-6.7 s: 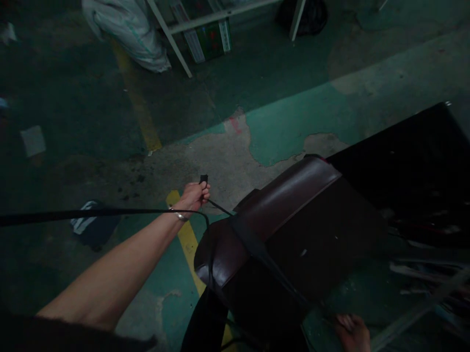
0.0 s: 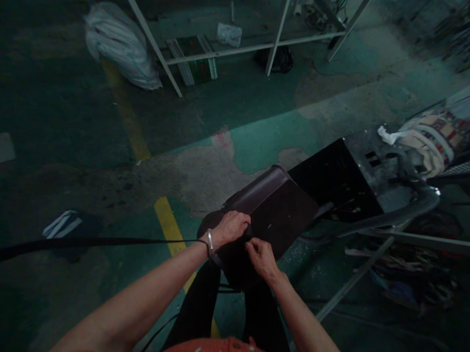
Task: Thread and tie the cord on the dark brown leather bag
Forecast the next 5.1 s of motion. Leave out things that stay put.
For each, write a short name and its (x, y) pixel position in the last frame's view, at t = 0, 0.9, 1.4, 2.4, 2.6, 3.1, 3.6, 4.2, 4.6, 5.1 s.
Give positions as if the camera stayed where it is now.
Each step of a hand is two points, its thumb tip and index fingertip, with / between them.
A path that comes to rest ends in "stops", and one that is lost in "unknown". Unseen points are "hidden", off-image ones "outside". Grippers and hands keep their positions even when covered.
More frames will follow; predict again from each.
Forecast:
left hand: (244, 224)/(247, 227) (249, 235)/(251, 235) (245, 236)/(249, 238) (250, 238)/(247, 240) (249, 236)/(246, 239) (245, 239)/(249, 240) (241, 235)/(249, 237) (246, 236)/(246, 239) (247, 234)/(249, 235) (243, 236)/(242, 236)
right hand: (247, 243)/(249, 254) (248, 232)/(249, 240) (245, 234)/(248, 242) (245, 231)/(245, 237) (245, 230)/(244, 232) (250, 236)/(245, 240) (258, 234)/(256, 238) (254, 238)/(251, 242) (256, 237)/(255, 241) (246, 244)/(245, 250)

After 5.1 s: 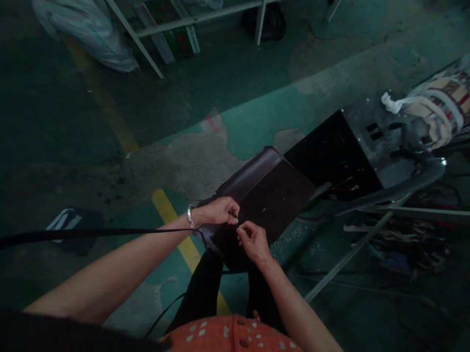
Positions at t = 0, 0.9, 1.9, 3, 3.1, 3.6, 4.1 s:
black cord strap: (239, 223) (244, 218) (241, 216) (245, 218) stops
right hand: (238, 230)/(238, 236) (244, 225)/(240, 227) (250, 218)/(249, 222) (248, 217)/(246, 223) stops

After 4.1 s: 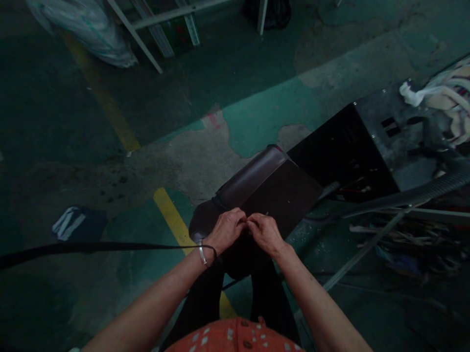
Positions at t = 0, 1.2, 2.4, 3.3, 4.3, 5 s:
right hand: (249, 223)/(246, 228) (247, 221)/(244, 223) (242, 226)/(242, 231) (246, 222)/(243, 219) (244, 224)/(243, 223) (246, 221)/(239, 220)

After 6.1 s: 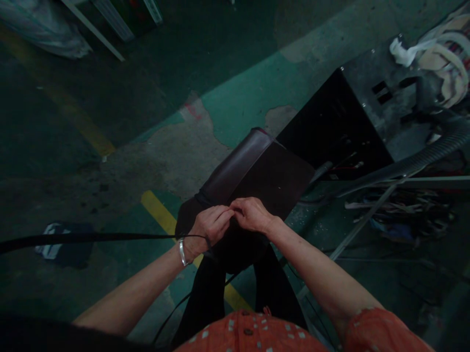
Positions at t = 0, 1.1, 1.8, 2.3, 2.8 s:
dark brown leather bag: (248, 196) (248, 196) (248, 196) (242, 202) (242, 204)
left hand: (228, 218)/(235, 216) (228, 211)/(227, 217) (226, 215)/(226, 223) (220, 209)/(223, 206) (230, 175)/(216, 164)
right hand: (235, 213)/(229, 214) (234, 212)/(234, 212) (235, 211)/(234, 209) (287, 177)/(293, 162) (290, 164)/(295, 156)

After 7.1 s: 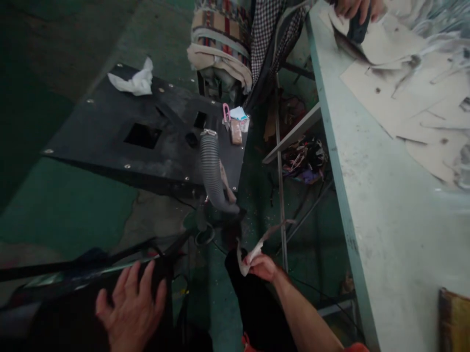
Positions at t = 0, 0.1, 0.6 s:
dark brown leather bag: (92, 311) (78, 334) outside
beige fabric strip: (256, 250) (248, 262) (224, 291)
left hand: (162, 281)/(152, 261) (159, 283)/(148, 264) (204, 349)/(221, 292)
right hand: (252, 266)/(249, 263) (241, 280)/(239, 277) (234, 282)/(235, 277)

